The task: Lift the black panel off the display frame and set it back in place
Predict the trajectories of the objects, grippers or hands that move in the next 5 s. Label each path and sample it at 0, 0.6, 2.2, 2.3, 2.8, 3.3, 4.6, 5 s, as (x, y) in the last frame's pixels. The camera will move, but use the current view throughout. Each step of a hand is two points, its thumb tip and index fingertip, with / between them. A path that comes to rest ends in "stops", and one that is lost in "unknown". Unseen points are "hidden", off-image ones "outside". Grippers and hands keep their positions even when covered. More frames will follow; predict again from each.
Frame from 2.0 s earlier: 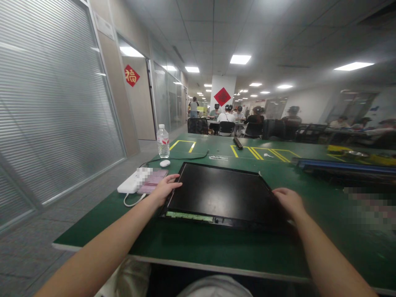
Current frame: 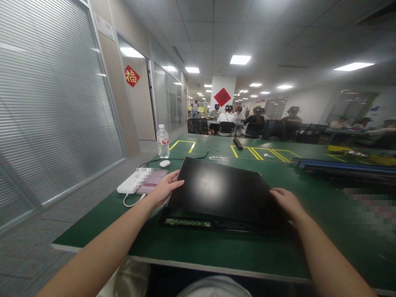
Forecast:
thin black panel: (222, 188) (221, 183) (293, 186) (293, 186) (290, 183) hidden (268, 178) (243, 176)
left hand: (186, 183)/(188, 170) (182, 179)/(182, 166) (183, 193)/(186, 187) (183, 193)/(186, 187) (183, 194)/(186, 188) (183, 194)/(186, 188) (185, 186)/(185, 179) (183, 178)/(184, 172)
right hand: (270, 191)/(269, 192) (272, 185)/(269, 185) (313, 190)/(322, 191) (315, 192)/(324, 193) (305, 194)/(311, 192) unknown

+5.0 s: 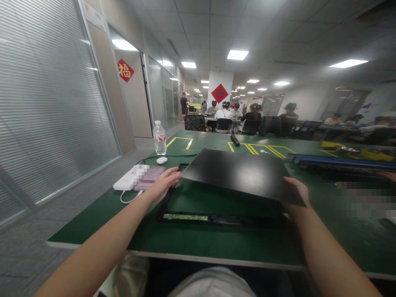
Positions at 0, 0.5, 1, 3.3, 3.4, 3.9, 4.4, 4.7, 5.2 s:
thin black panel: (240, 172) (225, 178) (214, 176) (220, 185) stops
left hand: (180, 174)/(181, 168) (177, 175)/(182, 168) (172, 172)/(177, 161) (185, 184)/(184, 176) (186, 185)/(184, 176) (186, 186)/(184, 178) (186, 186)/(183, 177) (185, 183)/(183, 176) (184, 182)/(185, 175)
right hand: (283, 179)/(282, 178) (272, 183)/(270, 182) (270, 182)/(264, 179) unknown

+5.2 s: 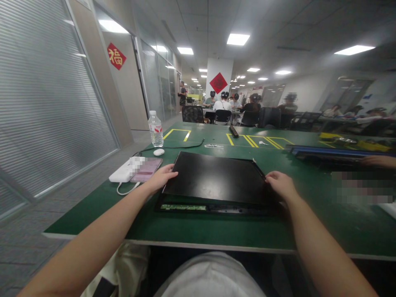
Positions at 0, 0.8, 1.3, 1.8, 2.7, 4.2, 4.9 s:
left hand: (182, 173)/(182, 167) (179, 178)/(178, 175) (179, 180)/(177, 175) (179, 181)/(176, 176) (180, 189)/(183, 176) (178, 198)/(187, 184) (171, 177)/(177, 174)
right hand: (268, 179)/(265, 178) (268, 178)/(265, 179) (268, 178)/(266, 178) (268, 177)/(266, 178) (265, 177)/(261, 174) (260, 181)/(255, 177) (271, 185)/(262, 179)

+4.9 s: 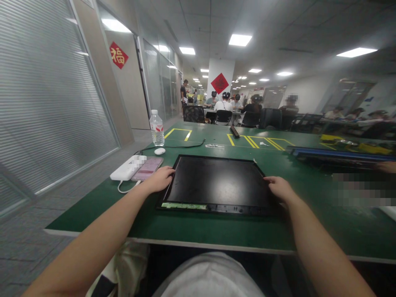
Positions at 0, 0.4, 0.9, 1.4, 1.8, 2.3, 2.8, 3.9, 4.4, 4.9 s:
thin black panel: (218, 179) (218, 179) (218, 179) (217, 175) (218, 177) (217, 176) (217, 172) (218, 172) (217, 171) (217, 174)
left hand: (172, 176)/(178, 174) (172, 177)/(179, 173) (171, 178)/(179, 170) (175, 169)/(178, 158) (180, 172)/(173, 163) (180, 172)/(175, 158) (179, 171)/(174, 157) (178, 171)/(174, 157) stops
right hand: (271, 186)/(262, 180) (270, 187)/(261, 180) (269, 187)/(262, 180) (270, 186)/(263, 180) (267, 184)/(264, 176) (267, 178)/(267, 173) (267, 179)/(267, 169) (267, 178)/(269, 168) (266, 178)/(268, 169) (267, 179)/(266, 171)

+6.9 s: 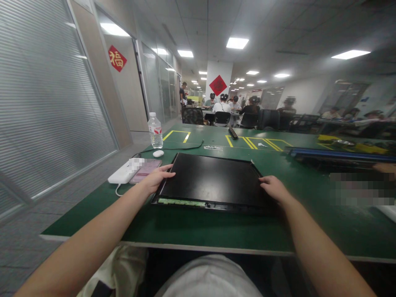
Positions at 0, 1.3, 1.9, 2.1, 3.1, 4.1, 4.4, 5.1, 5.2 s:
thin black panel: (214, 178) (216, 173) (220, 165) (222, 167) (286, 164) stops
left hand: (177, 176)/(177, 165) (177, 171)/(178, 155) (171, 161)/(170, 150) (169, 158)/(174, 152) (181, 183)/(180, 173) (182, 181)/(182, 176) stops
right hand: (262, 185)/(257, 180) (263, 177)/(261, 176) (272, 167)/(266, 161) (273, 168)/(265, 164) (304, 173)/(313, 172) (289, 178)/(294, 177) (286, 178)/(291, 177) (289, 177)/(294, 175) (290, 176)/(296, 175)

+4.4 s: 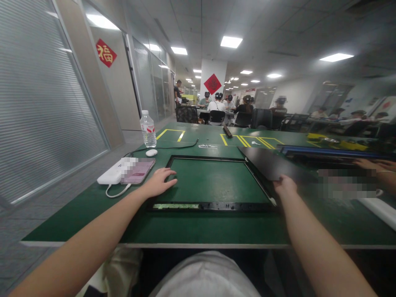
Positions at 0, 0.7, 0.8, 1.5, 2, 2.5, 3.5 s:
thin black panel: (277, 165) (276, 164) (276, 164) (234, 163) (214, 169) (207, 170) (211, 175)
left hand: (177, 180)/(176, 175) (178, 182)/(178, 176) (178, 182)/(178, 176) (172, 165)/(172, 162) (167, 168)/(172, 160) (161, 166)/(166, 156) (171, 174)/(173, 166)
right hand: (278, 175)/(283, 173) (281, 173)/(285, 171) (282, 173)/(287, 171) (277, 168)/(278, 165) (261, 172)/(258, 170) (261, 171)/(257, 168) (263, 171)/(261, 172)

